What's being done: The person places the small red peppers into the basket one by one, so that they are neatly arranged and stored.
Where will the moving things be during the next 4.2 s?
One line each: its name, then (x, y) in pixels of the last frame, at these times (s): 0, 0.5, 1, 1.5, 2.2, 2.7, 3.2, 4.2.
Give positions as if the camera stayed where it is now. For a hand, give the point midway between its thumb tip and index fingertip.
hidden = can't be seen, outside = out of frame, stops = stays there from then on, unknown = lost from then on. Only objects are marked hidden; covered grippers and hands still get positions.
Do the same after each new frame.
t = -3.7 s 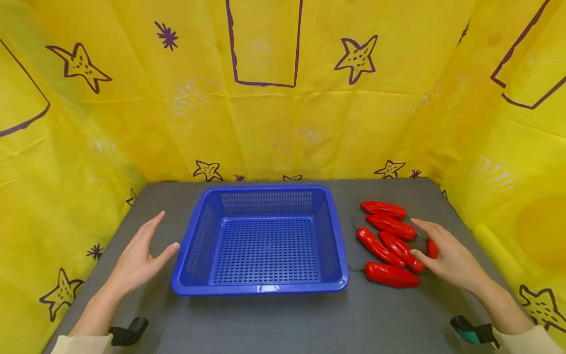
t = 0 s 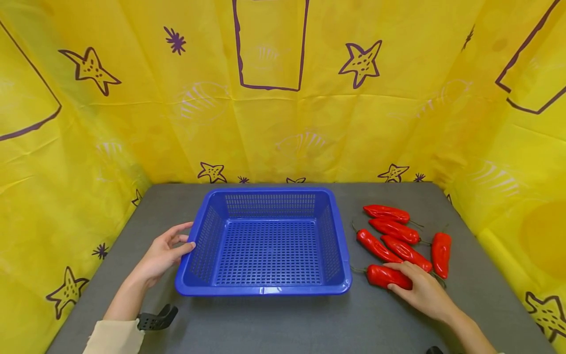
small red pepper: (391, 278) (390, 265) (391, 254) (396, 239) (390, 229) (379, 222) (365, 215) (326, 204)
right hand: (386, 279) (385, 267) (386, 256) (393, 243) (388, 232) (377, 224) (363, 214) (320, 198)

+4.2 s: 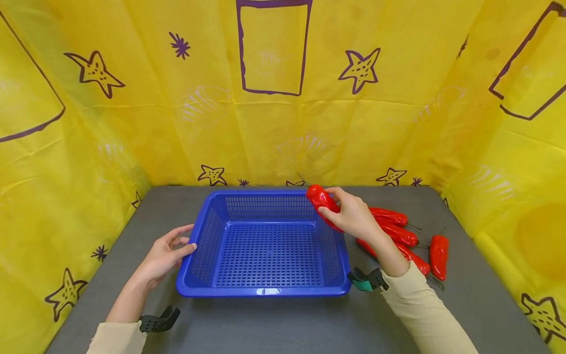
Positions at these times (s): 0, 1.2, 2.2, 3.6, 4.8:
small red pepper: (325, 206) (285, 218) (260, 229) (243, 237) (230, 250)
right hand: (320, 201) (280, 212) (254, 223) (239, 232) (228, 244)

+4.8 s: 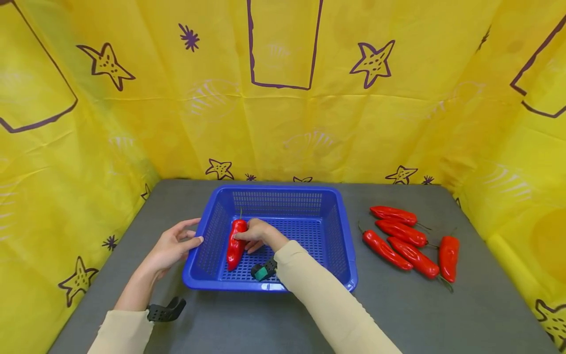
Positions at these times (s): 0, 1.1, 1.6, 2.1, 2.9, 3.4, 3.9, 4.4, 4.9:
right hand: (234, 238) (233, 233) (237, 222) (241, 217) (273, 203) (310, 203) (338, 212) (367, 220) (382, 231)

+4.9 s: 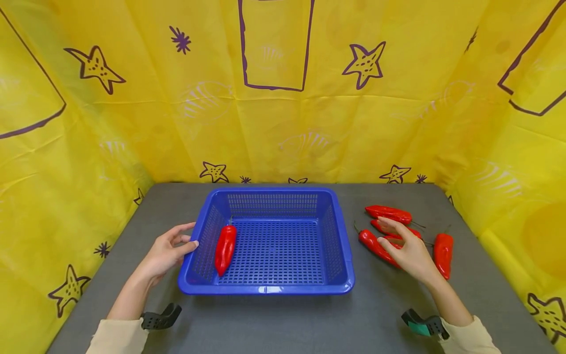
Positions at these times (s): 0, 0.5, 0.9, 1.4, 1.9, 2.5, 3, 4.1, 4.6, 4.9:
small red pepper: (378, 249) (378, 249) (379, 247) (379, 247) (377, 247) (375, 250) (373, 249) (371, 243) (368, 230) (366, 221)
right hand: (377, 231) (380, 239) (379, 242) (379, 241) (376, 240) (371, 241) (368, 241) (370, 233) (367, 219) (366, 207)

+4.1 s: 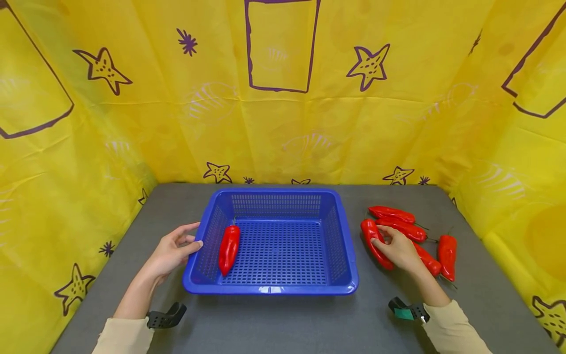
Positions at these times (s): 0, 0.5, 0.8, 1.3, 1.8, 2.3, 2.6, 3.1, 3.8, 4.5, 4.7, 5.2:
small red pepper: (375, 244) (371, 231) (370, 222) (362, 209) (350, 203) (335, 202) (324, 204) (307, 208) (287, 215) (273, 221) (269, 225) (262, 233)
right hand: (374, 234) (370, 220) (370, 208) (362, 195) (349, 189) (333, 189) (322, 190) (303, 195) (284, 202) (267, 209) (263, 213) (258, 222)

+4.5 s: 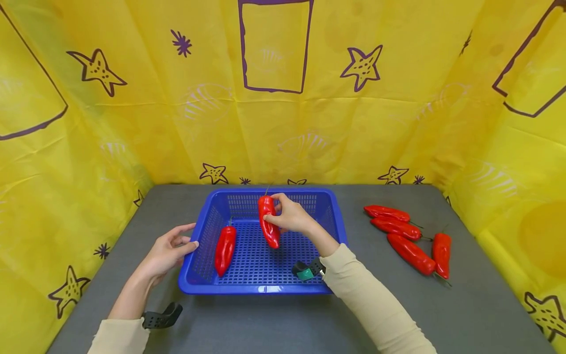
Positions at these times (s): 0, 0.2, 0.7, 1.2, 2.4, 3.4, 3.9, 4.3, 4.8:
small red pepper: (269, 221) (265, 225) (258, 233) (253, 238) (248, 246) (242, 249) stops
right hand: (263, 210) (259, 214) (254, 222) (248, 228) (243, 236) (240, 238) (243, 234) (245, 227) (241, 223)

